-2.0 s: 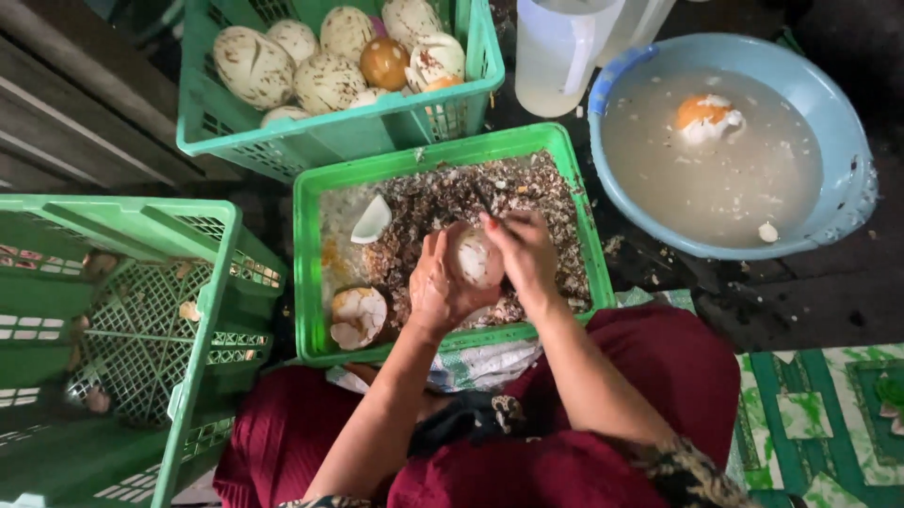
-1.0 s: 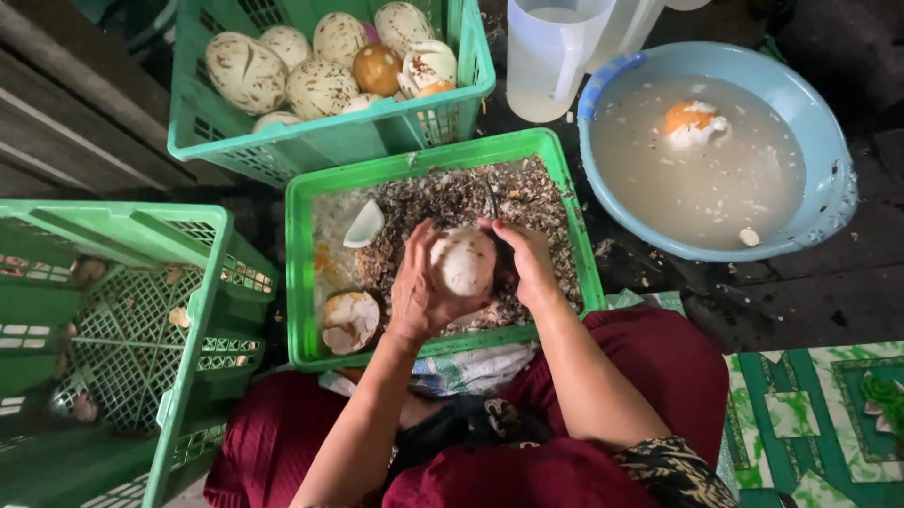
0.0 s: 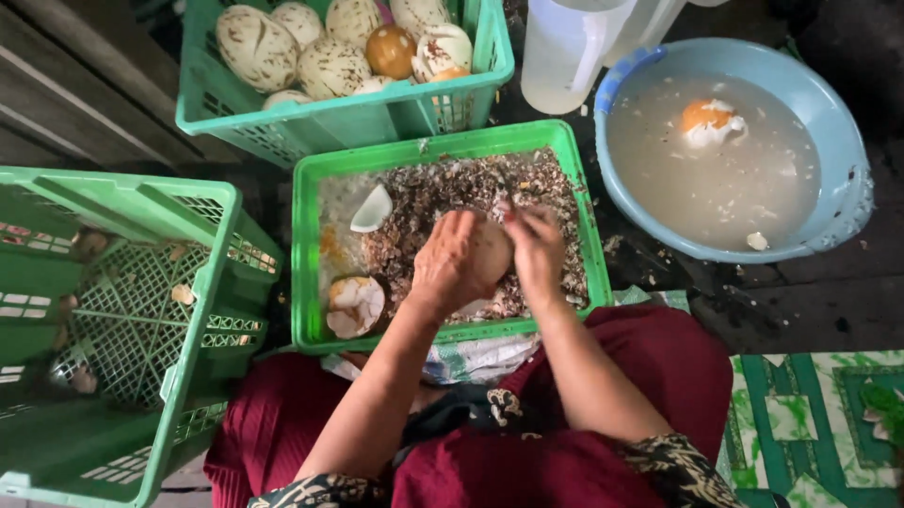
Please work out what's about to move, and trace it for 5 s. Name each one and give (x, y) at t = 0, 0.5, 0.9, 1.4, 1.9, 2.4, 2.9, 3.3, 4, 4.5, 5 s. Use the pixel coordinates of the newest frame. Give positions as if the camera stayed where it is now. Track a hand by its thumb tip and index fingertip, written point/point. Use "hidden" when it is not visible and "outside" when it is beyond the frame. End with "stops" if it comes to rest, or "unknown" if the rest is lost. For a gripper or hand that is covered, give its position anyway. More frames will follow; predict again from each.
small peeled white coconut: (484, 251) (466, 260) (469, 265) (460, 260) (468, 273) (464, 264) (460, 262) (464, 257) (678, 155) (651, 185) (702, 133)
small black-handled paring knife: (475, 232) (495, 238) hidden hidden hidden (494, 227) hidden hidden (685, 202) (679, 189) (742, 193)
left hand: (488, 288)/(481, 219) (496, 294)/(456, 226) (499, 302)/(469, 231) (483, 285)/(442, 229) (501, 313)/(461, 237) (492, 294)/(457, 232) (477, 289)/(448, 222) (484, 297)/(443, 217) (678, 202)/(700, 132) (643, 205)/(640, 167) (713, 178)/(692, 97)
right hand: (503, 218)/(500, 214) (493, 255)/(493, 258) (468, 227)/(480, 233) (491, 219)/(488, 221) (464, 245)/(466, 247) (486, 224)/(486, 224) (486, 221)/(479, 218) (478, 224)/(472, 235) (693, 215)/(691, 212) (684, 200)/(682, 201) (751, 180)/(761, 163)

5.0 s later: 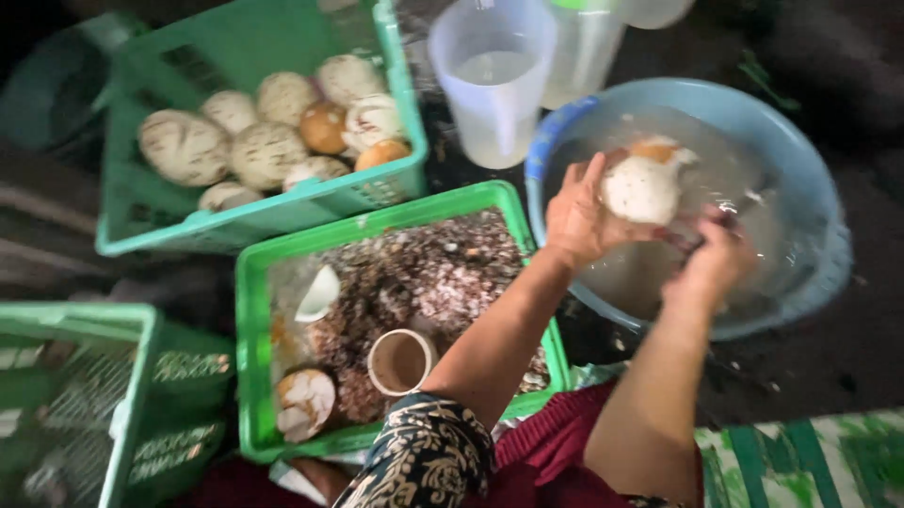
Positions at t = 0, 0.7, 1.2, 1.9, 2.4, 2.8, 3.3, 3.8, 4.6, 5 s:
small peeled white coconut: (640, 190) (330, 93) (306, 88) stops
large brown-speckled peeled coconut: (268, 155) (268, 155) (274, 168) (274, 167) (272, 169) (283, 169) (270, 182) (267, 172) (251, 166) (333, 313)
small black-handled paring knife: (698, 243) (662, 233) (649, 234) (643, 236) (644, 240) (650, 236) (656, 244) (659, 243) (649, 210) (444, 333)
left hand: (657, 240)/(624, 154) (324, 130)/(274, 87) (301, 178)/(264, 137) (302, 177)/(269, 143) (299, 173)/(267, 153) (285, 124)/(259, 130) (272, 137)/(250, 133) (277, 134)/(280, 137) (178, 113)/(218, 108) (245, 322)/(291, 286)
right hand: (706, 228)/(714, 209) (660, 235)/(655, 224) (652, 237)/(652, 231) (645, 244)/(646, 234) (647, 246)/(649, 235) (653, 243)/(653, 233) (659, 251)/(662, 238) (663, 248)/(668, 240) (643, 235)/(651, 218) (423, 340)/(407, 304)

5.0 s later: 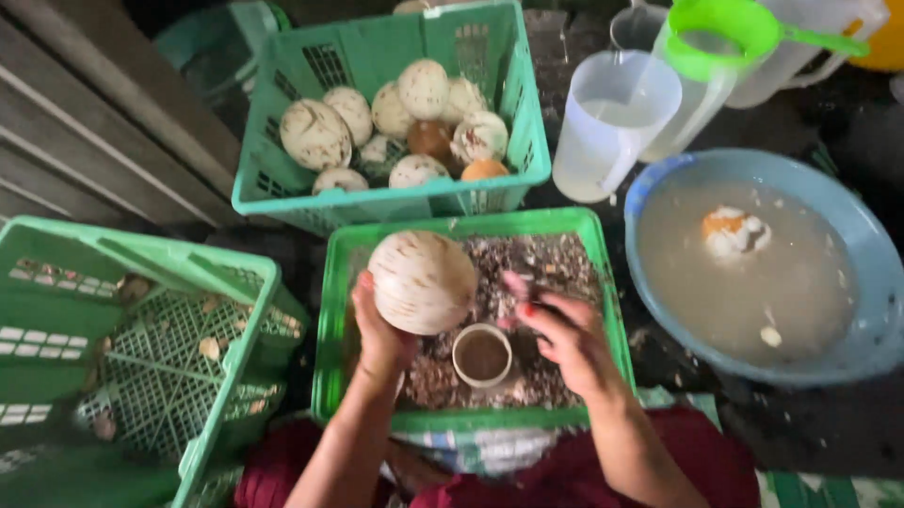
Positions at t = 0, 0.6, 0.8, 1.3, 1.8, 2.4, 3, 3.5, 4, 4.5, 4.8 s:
large brown-speckled peeled coconut: (422, 282) (491, 355) (488, 346) (491, 350) (489, 356) (492, 353) (493, 351) (496, 357) (498, 357) (497, 352) (493, 352)
small black-handled paring knife: (544, 309) (539, 320) (547, 338) (555, 329) (545, 337) (529, 305) (542, 323) hidden hidden hidden hidden
left hand: (351, 273)/(387, 252) (512, 395)/(468, 302) (499, 388)/(463, 302) (495, 402)/(462, 301) (499, 407)/(452, 308) (514, 401)/(466, 316) (525, 399)/(493, 308) (521, 409)/(498, 315) (511, 404)/(497, 317) (520, 407)/(492, 309) (516, 401)/(494, 308)
right hand: (528, 311)/(510, 280) (538, 320)/(540, 318) (550, 317)/(546, 321) (546, 344)/(533, 323) (528, 358)/(522, 317) (527, 315)/(518, 311) (507, 325)/(506, 321) (506, 329)/(503, 335) (512, 326)/(514, 331) (519, 316)/(532, 291) (509, 319)/(503, 322)

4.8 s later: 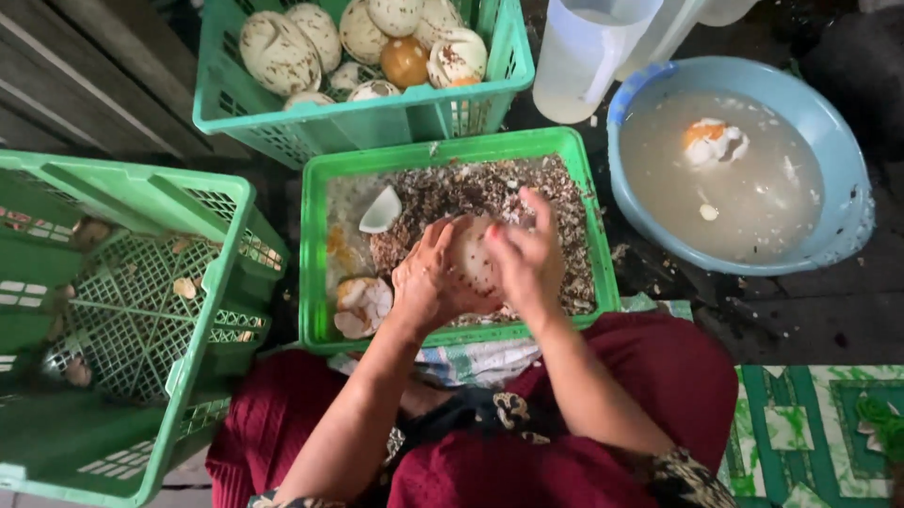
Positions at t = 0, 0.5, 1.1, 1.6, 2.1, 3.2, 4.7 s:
small black-handled paring knife: hidden (442, 239) (510, 201) (499, 215) (423, 242) (515, 210) hidden
left hand: (498, 305)/(473, 217) (479, 277)/(466, 215) (496, 293)/(490, 214) (498, 297)/(466, 212) (484, 277)/(460, 214) (488, 298)/(457, 202) (493, 291)/(464, 208)
right hand: (488, 225)/(483, 234) (462, 254)/(457, 234) (503, 216)/(495, 209) (496, 221)/(493, 224) (449, 256)/(444, 241) (504, 210)/(502, 206) (485, 220)/(478, 226)

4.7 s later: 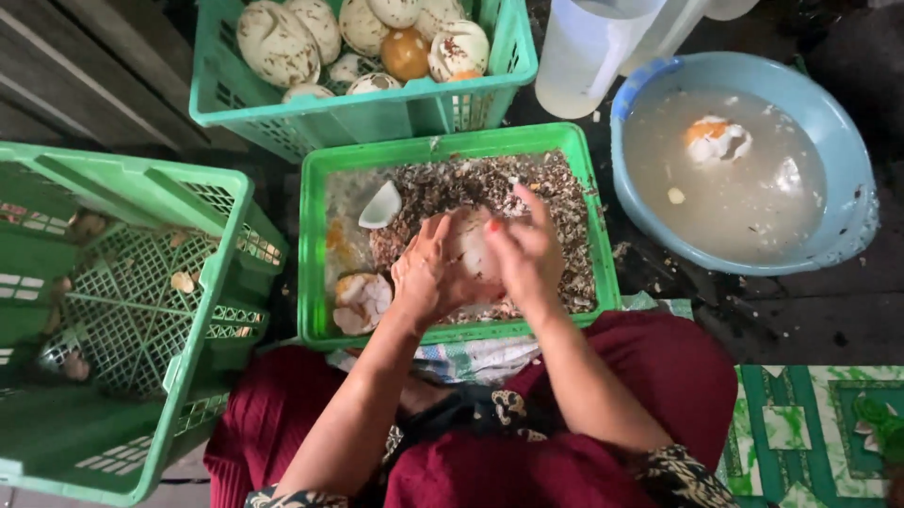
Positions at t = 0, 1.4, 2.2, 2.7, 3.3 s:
small black-handled paring knife: hidden (444, 255) (509, 214) (439, 259) hidden
left hand: (493, 291)/(465, 207) (482, 266)/(471, 214) (487, 302)/(456, 205) (492, 278)/(467, 214) (494, 304)/(475, 212)
right hand: (486, 220)/(479, 225) (464, 259)/(460, 247) (503, 221)/(495, 219) (456, 270)/(452, 249) (487, 210)/(489, 214)

